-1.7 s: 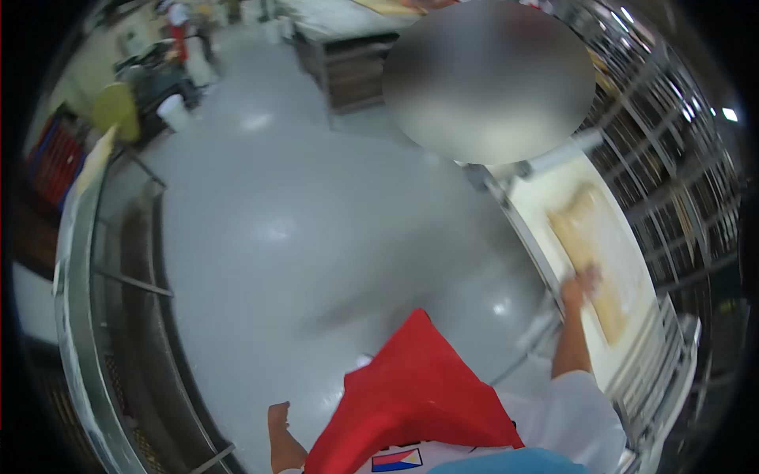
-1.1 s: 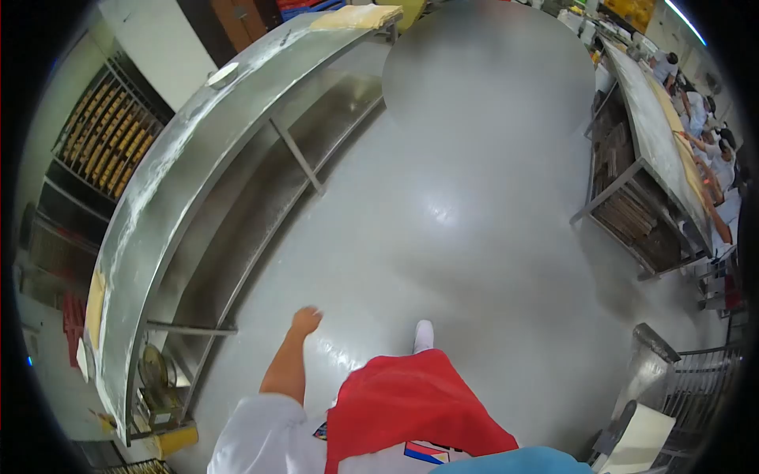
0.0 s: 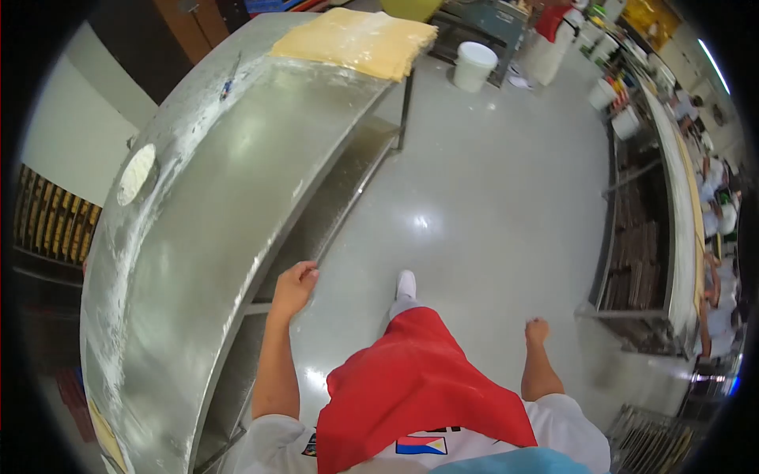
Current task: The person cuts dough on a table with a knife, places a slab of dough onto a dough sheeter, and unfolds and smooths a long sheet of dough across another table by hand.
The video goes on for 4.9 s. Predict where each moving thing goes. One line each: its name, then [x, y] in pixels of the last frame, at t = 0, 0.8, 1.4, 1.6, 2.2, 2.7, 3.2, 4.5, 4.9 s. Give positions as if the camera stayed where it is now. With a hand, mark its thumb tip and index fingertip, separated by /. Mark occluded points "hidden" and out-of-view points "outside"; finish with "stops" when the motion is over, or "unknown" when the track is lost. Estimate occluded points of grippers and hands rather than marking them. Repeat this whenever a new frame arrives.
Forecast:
long dough sheet: [353, 41] [344, 35] [355, 35] [356, 36] [357, 32] [357, 32] [352, 24] [369, 33] [372, 36]
left hand: [317, 274]/[314, 267] [324, 79]/[329, 82] [368, 59]/[368, 66] [367, 61]/[369, 67] [371, 63]/[374, 67] [361, 58]/[366, 62] [365, 33]/[370, 35] [328, 9]/[325, 19] [333, 6]/[325, 9]
right hand: [530, 319]/[532, 322] [386, 68]/[388, 73] [406, 36]/[407, 38] [400, 71]/[393, 61] [401, 39]/[402, 38] [396, 25]/[394, 17] [393, 63]/[394, 44] [405, 37]/[406, 22] [410, 34]/[407, 21]

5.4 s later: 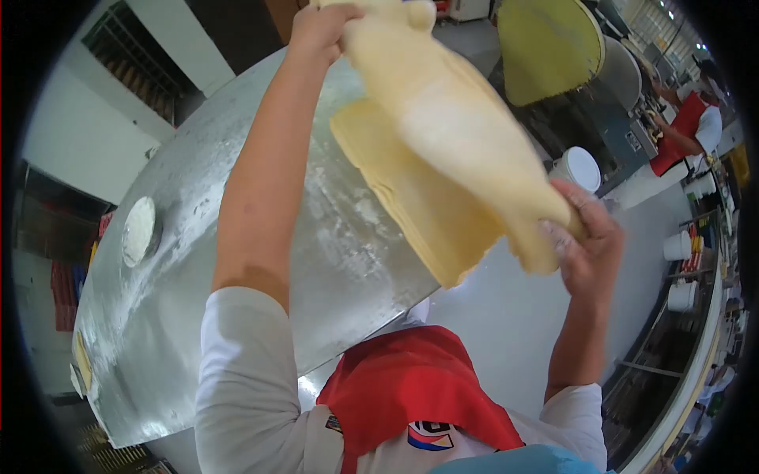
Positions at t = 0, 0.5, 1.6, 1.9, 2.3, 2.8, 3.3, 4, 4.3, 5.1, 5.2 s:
long dough sheet: [439, 142] [293, 274] [221, 328] [245, 308] [262, 305] [144, 381] [152, 383] [156, 388] [129, 398] [152, 390] [139, 396]
left hand: [360, 6]/outside [192, 238]/[189, 227] [170, 302]/[172, 299] [203, 264]/[198, 255] [210, 218]/[212, 213] [105, 298]/[105, 289] [113, 340]/[114, 339] [129, 334]/[128, 325] [110, 360]/[112, 349] [119, 329]/[116, 322] [105, 331]/[101, 320]
right hand: [550, 225]/[556, 189] [261, 387]/[254, 371] [219, 408]/[222, 405] [266, 387]/[273, 379] [271, 381]/[286, 371] [175, 442]/[172, 435] [149, 438]/[149, 431] [162, 422]/[165, 419] [142, 434]/[145, 433] [168, 431]/[168, 424] [162, 439]/[157, 430]

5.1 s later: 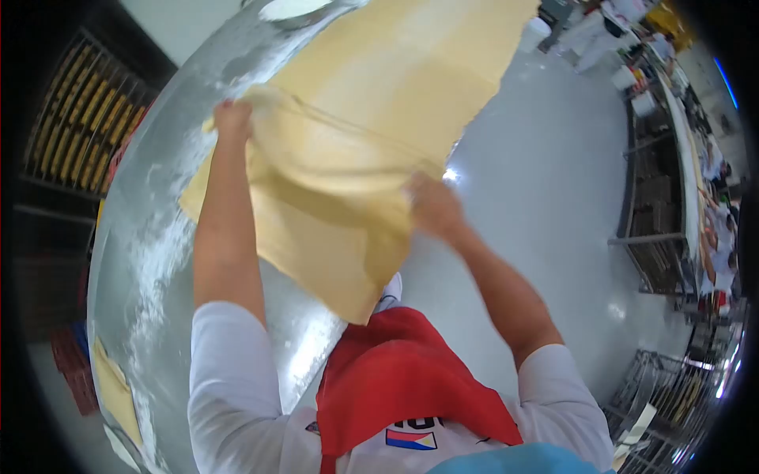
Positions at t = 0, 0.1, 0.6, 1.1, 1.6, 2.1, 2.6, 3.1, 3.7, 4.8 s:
long dough sheet: [368, 124] [356, 124] [253, 251] [226, 352] [218, 368] [205, 404] [211, 386] [201, 409] [189, 464] [186, 471]
left hand: [246, 106]/[239, 100] [245, 73]/[233, 66] [136, 263]/[128, 249] [153, 379]/[143, 375] [160, 383]/[153, 376] [150, 416]/[145, 409] [156, 399]/[150, 394] [119, 414]/[111, 406] [149, 461]/[145, 460] outside
right hand: [414, 202]/[407, 189] [447, 163]/[433, 148] [274, 402]/[266, 394] outside/[243, 473] [247, 451]/[245, 439] outside [238, 455]/[240, 448] outside/[242, 470] outside [157, 468]/[160, 463]

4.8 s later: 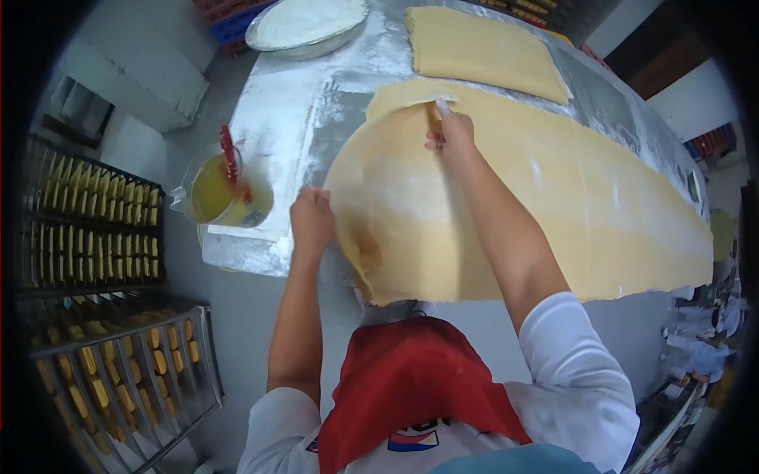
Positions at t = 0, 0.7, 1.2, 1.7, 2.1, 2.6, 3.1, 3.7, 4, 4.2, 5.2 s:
long dough sheet: [516, 196] [488, 191] [427, 185] [446, 190] [463, 191] [475, 185] [484, 185] [505, 187] [505, 187] [505, 187] [461, 181]
left hand: [328, 193]/[324, 194] [355, 230]/[347, 223] [299, 243]/[292, 247] [304, 267]/[297, 273] [298, 264]/[294, 267] [399, 75]/[396, 67] [386, 72]/[375, 73] [440, 67]/[413, 46] [447, 75]/[431, 43] [441, 63]/[429, 34] [361, 95]/[352, 81]
right hand: [438, 106]/[444, 117] [381, 80]/[370, 70] [341, 65]/[334, 66] [404, 69]/[401, 65] [460, 75]/[473, 51] [475, 93]/[480, 84] [498, 85]/[502, 86] [542, 88]/[535, 92] [528, 69]/[524, 74] [525, 67]/[520, 69] [416, 80]/[424, 73]

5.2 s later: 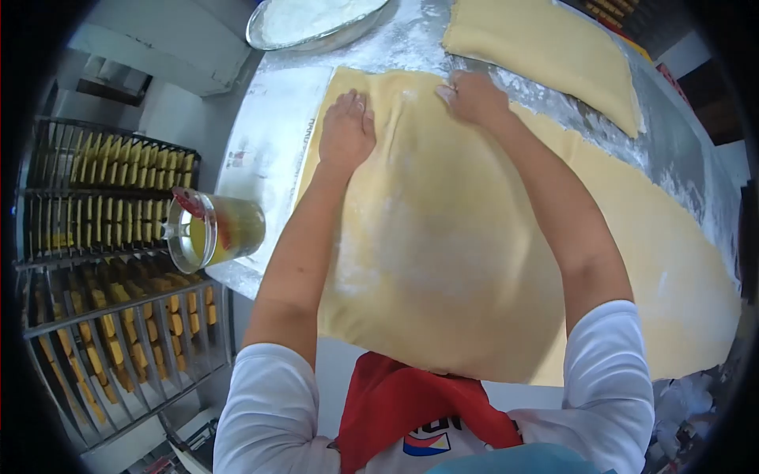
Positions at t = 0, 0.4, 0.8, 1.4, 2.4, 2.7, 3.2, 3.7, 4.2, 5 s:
long dough sheet: [486, 231] [491, 230] [489, 230] [424, 261] [510, 288] [525, 256] [513, 233] [452, 245] [562, 273] [585, 295]
left hand: [370, 112]/[362, 90] [390, 87]/[390, 77] [377, 55]/[368, 52] [282, 323]/[267, 323] [315, 342]/[320, 336] [348, 342]/[361, 329] [391, 314]/[397, 302] [326, 323]/[331, 315] [295, 318]/[288, 310] [392, 333]/[379, 300]
right hand: [447, 94]/[462, 83] [468, 63]/[482, 63] [408, 155]/[409, 120] [376, 158]/[369, 124] [417, 227]/[426, 193] [502, 114]/[517, 95] [497, 73]/[495, 66] [456, 105]/[458, 76] [353, 258]/[349, 221] [508, 351]/[527, 323]

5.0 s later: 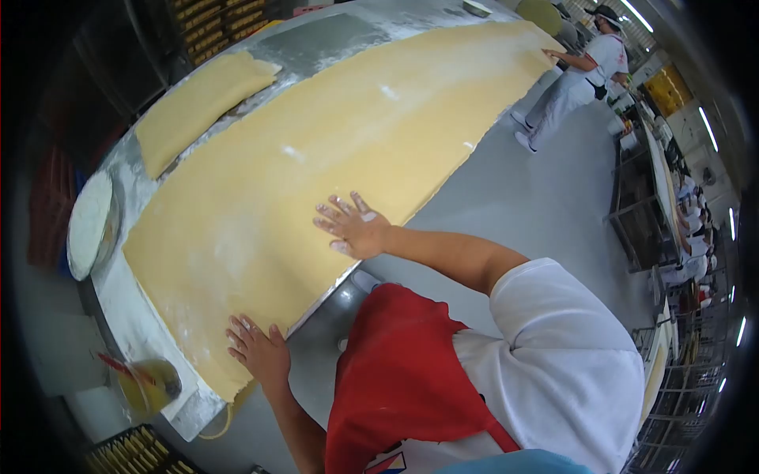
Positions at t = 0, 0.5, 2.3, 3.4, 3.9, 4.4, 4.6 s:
long dough sheet: [338, 166] [338, 166] hidden [349, 166] [378, 168] [403, 171] [394, 169]
left hand: [271, 328]/[241, 319] [256, 189]/[228, 183] unknown
right hand: [333, 244]/[318, 220] [310, 193]/[294, 173] unknown

